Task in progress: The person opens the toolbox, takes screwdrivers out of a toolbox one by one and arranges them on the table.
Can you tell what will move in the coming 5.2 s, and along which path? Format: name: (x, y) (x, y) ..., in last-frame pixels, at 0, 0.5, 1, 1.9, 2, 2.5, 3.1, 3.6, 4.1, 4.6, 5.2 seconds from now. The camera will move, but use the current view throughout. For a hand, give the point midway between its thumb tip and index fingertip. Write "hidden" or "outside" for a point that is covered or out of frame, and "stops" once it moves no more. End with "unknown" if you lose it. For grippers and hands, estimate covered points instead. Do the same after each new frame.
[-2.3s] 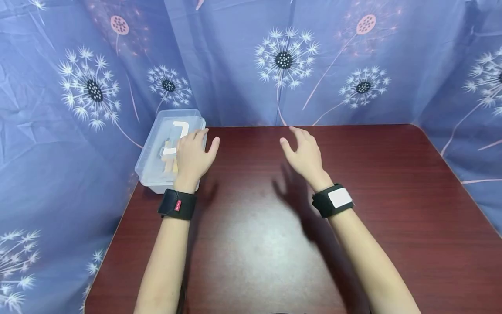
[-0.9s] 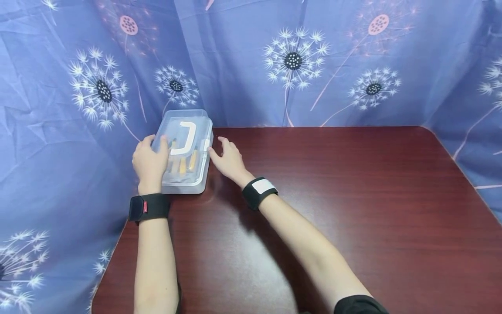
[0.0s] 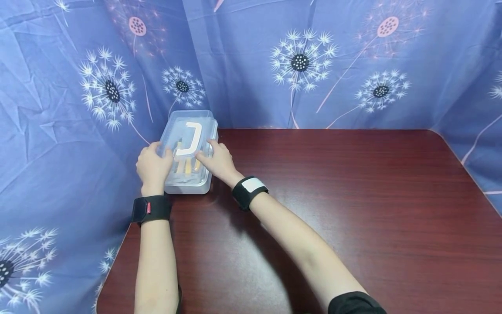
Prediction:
white plastic toolbox with clear lid: (187, 153) (191, 154) (201, 157) (224, 163) (227, 165) (242, 170) (259, 177) (272, 181) (276, 182) stops
yellow-handled screwdriver: (198, 162) (202, 163) (213, 166) (237, 172) (240, 174) (255, 178) (272, 186) (285, 191) (290, 193) stops
left hand: (166, 145) (170, 147) (181, 151) (207, 157) (210, 158) (225, 163) (243, 172) (256, 179) (261, 180) (281, 160) (299, 171)
right hand: (205, 145) (207, 146) (219, 150) (244, 157) (247, 158) (263, 163) (283, 172) (296, 177) (301, 178) stops

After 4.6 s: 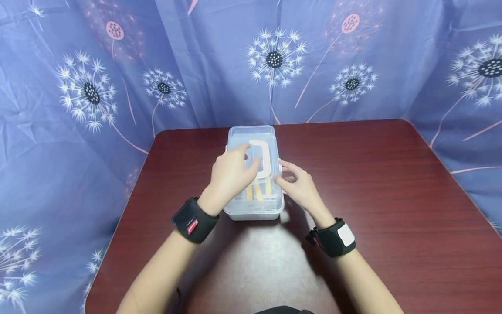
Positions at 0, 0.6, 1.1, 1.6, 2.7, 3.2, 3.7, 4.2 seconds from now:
left hand: (257, 152) (274, 161) (278, 160) (266, 152) (247, 152) stops

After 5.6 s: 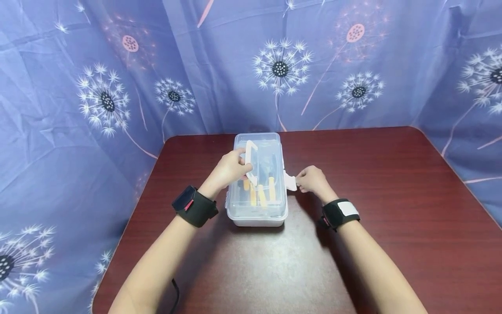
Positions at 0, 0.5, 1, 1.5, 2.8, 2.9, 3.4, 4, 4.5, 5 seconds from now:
white plastic toolbox with clear lid: (257, 180) (257, 180) (257, 179) (255, 179) (246, 179) (246, 179) (241, 179) (239, 180) stops
left hand: (251, 157) (251, 157) (245, 155) (229, 154) (187, 163) (187, 163) (187, 174) (178, 171) (176, 170) (179, 175)
right hand: (300, 182) (290, 182) (287, 172) stops

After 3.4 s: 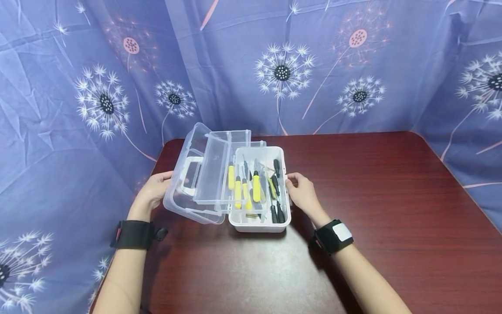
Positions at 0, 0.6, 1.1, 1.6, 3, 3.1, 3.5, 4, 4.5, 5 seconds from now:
left hand: (187, 177) (178, 175) (177, 174) (179, 179) (178, 191) (178, 191) (171, 171) (179, 171) stops
right hand: (289, 178) (289, 178) (289, 178) (289, 178) (289, 178) (289, 177) (289, 177) (289, 177) (289, 161) (260, 155)

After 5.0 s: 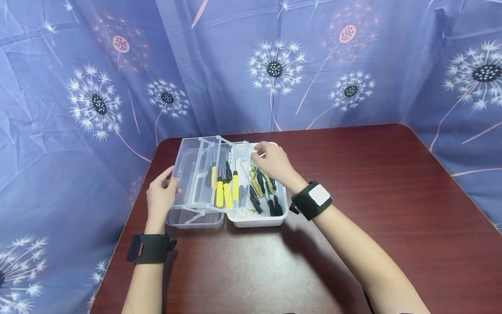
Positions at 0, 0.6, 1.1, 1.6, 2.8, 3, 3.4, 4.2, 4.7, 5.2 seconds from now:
yellow-handled screwdriver: (235, 182) (235, 182) (235, 182) hidden (238, 180) (239, 179) (245, 175) (271, 166) (287, 161) (296, 163)
right hand: (256, 151) (236, 163) (237, 179) (234, 182) (239, 172) (239, 171) (247, 169) (272, 163) (287, 156) (298, 157)

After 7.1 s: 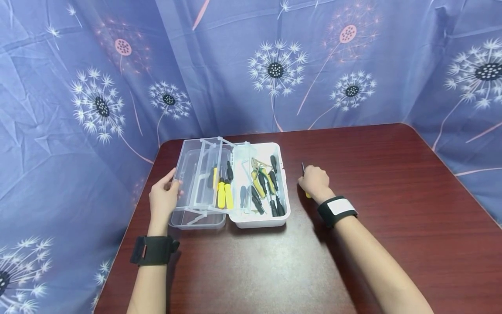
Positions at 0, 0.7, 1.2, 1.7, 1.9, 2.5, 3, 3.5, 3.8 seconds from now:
right hand: (308, 179) (310, 174) (308, 167) (292, 155) (283, 154) (257, 151) (240, 158) (230, 167) (228, 169)

